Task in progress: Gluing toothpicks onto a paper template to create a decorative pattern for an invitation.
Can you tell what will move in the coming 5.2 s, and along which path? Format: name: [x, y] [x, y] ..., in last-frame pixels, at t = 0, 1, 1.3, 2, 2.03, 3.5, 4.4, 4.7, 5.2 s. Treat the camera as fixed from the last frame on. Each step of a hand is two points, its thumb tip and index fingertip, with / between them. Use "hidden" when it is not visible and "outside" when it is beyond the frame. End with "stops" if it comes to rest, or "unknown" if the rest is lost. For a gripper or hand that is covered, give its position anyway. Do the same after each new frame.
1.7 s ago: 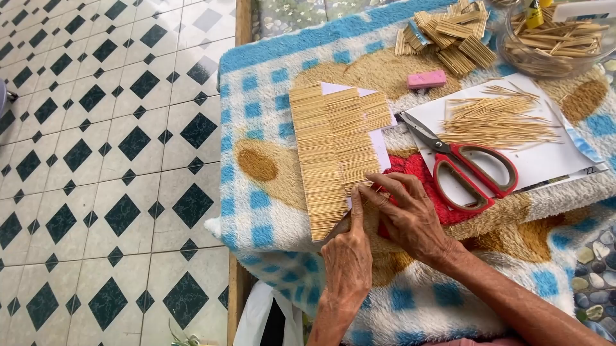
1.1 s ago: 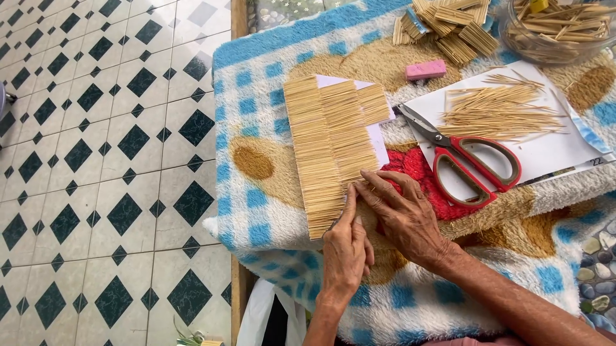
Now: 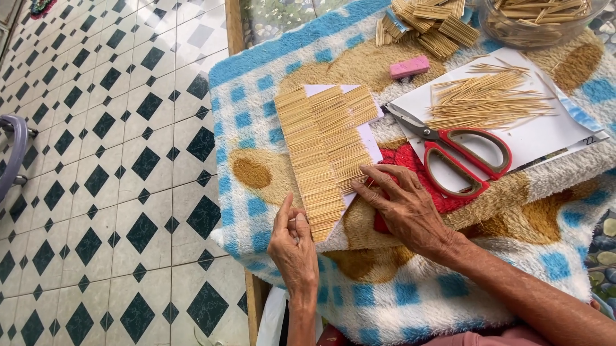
left hand: [296, 220]/[288, 196] [228, 120]/[230, 108] [226, 119]/[229, 107] [233, 121]/[236, 111] [233, 121]/[235, 111] [239, 118]/[242, 107] [239, 116]/[243, 106] [239, 116]/[242, 105] [238, 113]/[241, 101]
right hand: [375, 199]/[355, 182] [388, 188]/[365, 179] [381, 186]/[361, 173] [377, 186]/[358, 174] [376, 186]/[358, 174] [369, 209]/[361, 181] [396, 187]/[391, 180] [443, 160]/[442, 149] [460, 154]/[462, 141]

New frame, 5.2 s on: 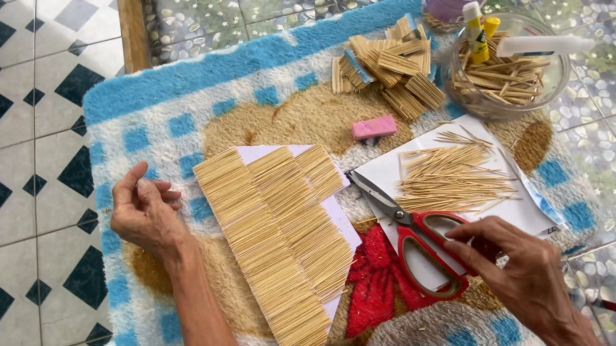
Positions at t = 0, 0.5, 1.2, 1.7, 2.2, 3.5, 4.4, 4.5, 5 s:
paper template covered with toothpicks: [279, 231] [279, 231] [279, 231] [279, 231] [279, 231] [284, 241] [248, 239] stops
red-handled scissors: [412, 229] [412, 229] [439, 233] outside [465, 295] [430, 264] [347, 185] [338, 176] [398, 285]
left hand: [142, 183]/[145, 165] [142, 181]/[149, 164] [146, 181]/[153, 163] [148, 181]/[155, 163] [145, 181]/[154, 163] [182, 161]/[176, 138] [108, 191]/[122, 187] [104, 199]/[113, 196] [95, 210]/[111, 211]
right hand: [448, 252]/[449, 235] [438, 197]/[439, 190] [455, 263]/[457, 246] outside/[433, 337] outside/[454, 307] [386, 293]/[379, 253] [340, 219]/[338, 202] [332, 207]/[331, 194] [402, 313]/outside

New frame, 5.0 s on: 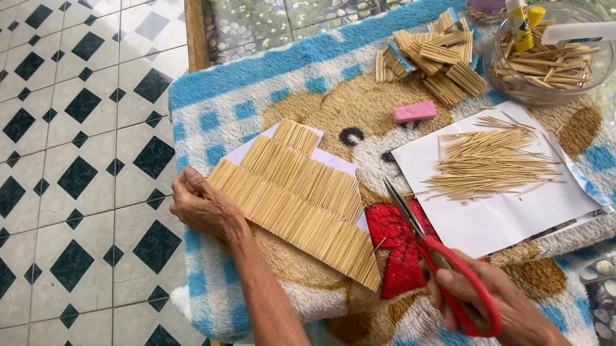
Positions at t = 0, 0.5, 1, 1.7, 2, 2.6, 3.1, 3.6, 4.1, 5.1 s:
red-handled scissors: [429, 247] [427, 268] [424, 268] [434, 286] [436, 289] [432, 287] [432, 283] [438, 281] stops
left hand: [186, 168]/[193, 173] [188, 169]/[192, 172] [190, 171]/[194, 170] [191, 170]/[193, 167] [192, 173]/[193, 168] [194, 176]/[194, 167] [196, 174]/[195, 168] [196, 175]/[195, 167] stops
right hand: [432, 271]/[430, 302] [444, 299]/[424, 283] [443, 297]/[424, 285] [456, 322]/[441, 292] [454, 330]/[438, 300] [451, 320]/[436, 299] [447, 316]/[432, 296] [455, 318]/[444, 292] [458, 309]/[440, 289] [452, 306]/[438, 294]

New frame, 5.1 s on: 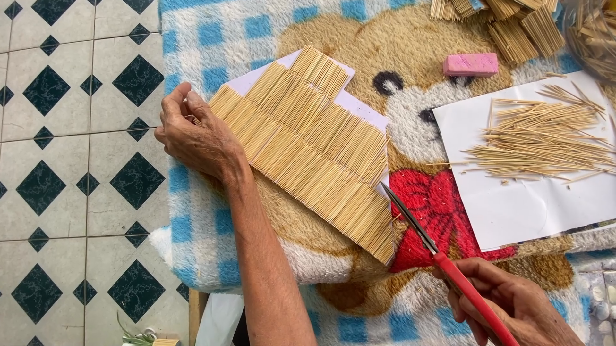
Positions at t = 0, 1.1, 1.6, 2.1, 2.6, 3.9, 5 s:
right hand: [458, 291]/[441, 275] [455, 291]/[438, 276] [457, 302]/[444, 275] [473, 308]/[456, 271] [471, 285]/[452, 266] [469, 298]/[449, 273] [473, 294]/[453, 272]

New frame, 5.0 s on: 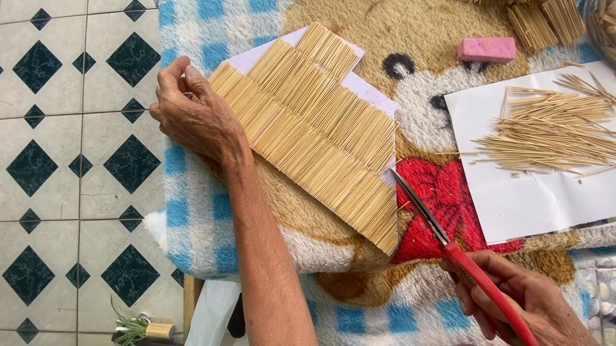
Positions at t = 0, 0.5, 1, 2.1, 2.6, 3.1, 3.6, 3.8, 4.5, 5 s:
red-handled scissors: [453, 252] [455, 252] [473, 214] [489, 181] stops
single toothpick: hidden [390, 162] [390, 162] [394, 168] [401, 169] [399, 179] [395, 177] stops
right hand: [475, 288]/[454, 265] [480, 282]/[457, 266] [480, 252]/[475, 223] [405, 184]/[400, 165] [412, 180]/[408, 175] [420, 184]/[420, 184] [412, 182]/[413, 182] [412, 184]/[411, 185] [405, 187]/[407, 185] [408, 187]/[407, 183]

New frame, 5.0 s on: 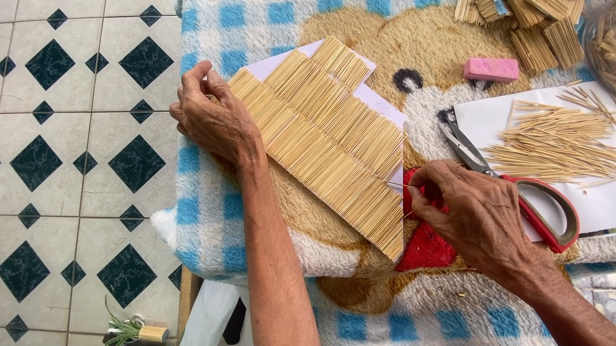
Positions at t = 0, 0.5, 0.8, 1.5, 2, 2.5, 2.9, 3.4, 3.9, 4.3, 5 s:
single toothpick: [399, 185] [398, 187] [409, 180] [395, 179] [395, 176] [402, 170] [416, 157] [413, 159] [414, 158] [412, 162] [408, 169]
right hand: [419, 193]/[418, 190] [415, 194]/[415, 192] [430, 188]/[430, 186] [447, 159]/[417, 165] [453, 152]/[411, 158] [424, 157]/[423, 159] [440, 154]/[437, 152] [436, 162]/[436, 160] [437, 160]/[437, 157] [435, 164]/[432, 161] [432, 168]/[429, 163]

